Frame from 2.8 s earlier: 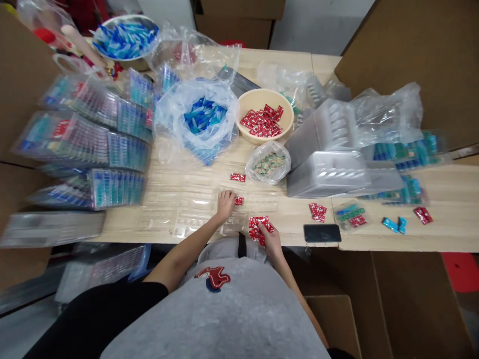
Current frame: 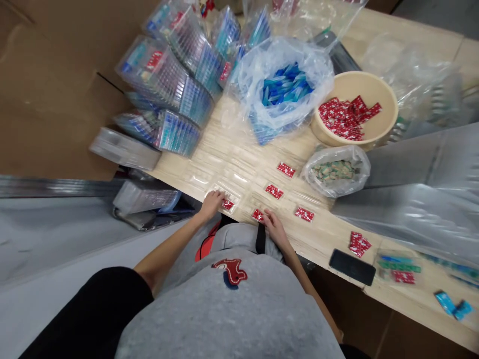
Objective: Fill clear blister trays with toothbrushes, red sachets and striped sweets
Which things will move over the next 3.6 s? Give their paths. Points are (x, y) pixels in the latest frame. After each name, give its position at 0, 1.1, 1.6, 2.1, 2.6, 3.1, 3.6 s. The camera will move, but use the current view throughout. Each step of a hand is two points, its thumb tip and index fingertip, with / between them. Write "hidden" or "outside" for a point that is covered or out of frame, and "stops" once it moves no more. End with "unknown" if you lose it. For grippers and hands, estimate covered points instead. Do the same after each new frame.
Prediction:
red sachet: hidden hidden hidden hidden (297, 213) (285, 213) (247, 158)
bunch of red sachets: hidden hidden (354, 120) (294, 212) hidden hidden hidden

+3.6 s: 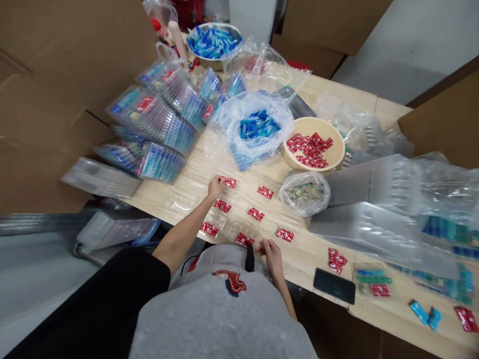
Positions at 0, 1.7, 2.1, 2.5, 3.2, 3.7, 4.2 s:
red sachet: hidden hidden hidden hidden (173, 205) (161, 198) (161, 198)
red sachet: hidden hidden hidden hidden hidden (199, 196) (193, 184)
bunch of red sachets: hidden (307, 157) (282, 186) (254, 219) (236, 235) (199, 223) hidden
left hand: (225, 180)/(227, 183) (322, 166)/(318, 164) unknown
right hand: (264, 238)/(260, 246) (289, 257)/(284, 255) (292, 234)/(285, 230) (256, 219)/(255, 212) (236, 231)/(238, 224) (200, 216)/(208, 212) (198, 206)/(207, 210)

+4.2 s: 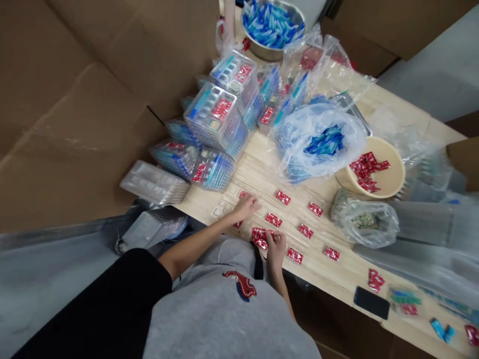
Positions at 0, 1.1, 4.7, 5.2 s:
red sachet: (260, 237) (255, 178) hidden (255, 177)
left hand: (256, 208)/(257, 202) (259, 190)/(261, 183) unknown
right hand: (268, 231)/(273, 235) (276, 236)/(275, 236) unknown

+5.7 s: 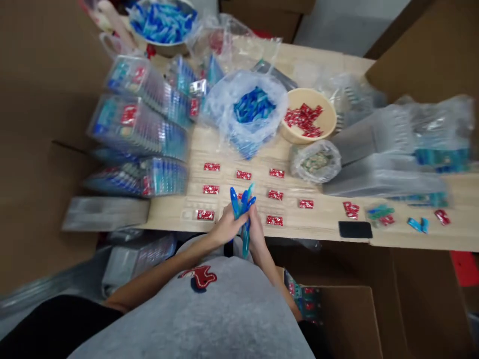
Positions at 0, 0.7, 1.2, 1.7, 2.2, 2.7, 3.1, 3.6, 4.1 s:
bunch of blue toothbrushes: (242, 211) (213, 227) (203, 219) (207, 221) (234, 220) (237, 221) (214, 222) (212, 223) (223, 220)
blue toothbrush: hidden hidden (177, 212) (166, 213) (169, 191) (191, 198) (194, 199) (180, 197) (180, 197)
left hand: (249, 213)/(251, 207) (202, 226)/(208, 219) (180, 202)/(188, 193) (169, 205)/(186, 191) (164, 194)/(165, 189) (190, 202)/(196, 199) (196, 197)/(202, 195) (204, 207)/(211, 208) (209, 232)/(213, 224)
right hand: (250, 204)/(242, 197) (205, 226)/(208, 219) (191, 220)/(196, 207) (193, 230)/(198, 217) (229, 209)/(237, 202) (233, 208)/(240, 203) (203, 219)/(210, 208) (203, 217)/(209, 213) (219, 207)/(225, 207)

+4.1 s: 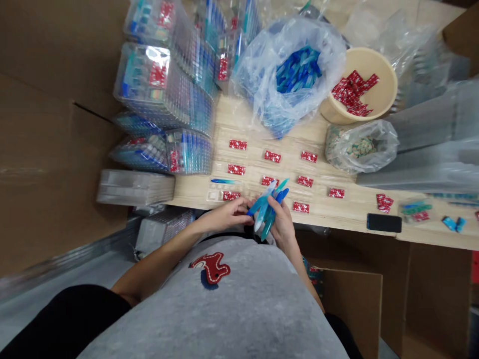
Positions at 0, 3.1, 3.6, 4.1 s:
bunch of blue toothbrushes: (269, 209) (297, 244) (287, 306) (329, 233)
blue toothbrush: (260, 203) (217, 146) stops
blue toothbrush: hidden (239, 194) (245, 225) (253, 202)
left hand: (255, 221)/(254, 211) (202, 179)/(212, 169) (195, 185)/(211, 181) (208, 197)/(217, 183)
right hand: (267, 195)/(267, 195) (268, 224)/(276, 212) (283, 264)/(264, 260) (281, 216)/(281, 205)

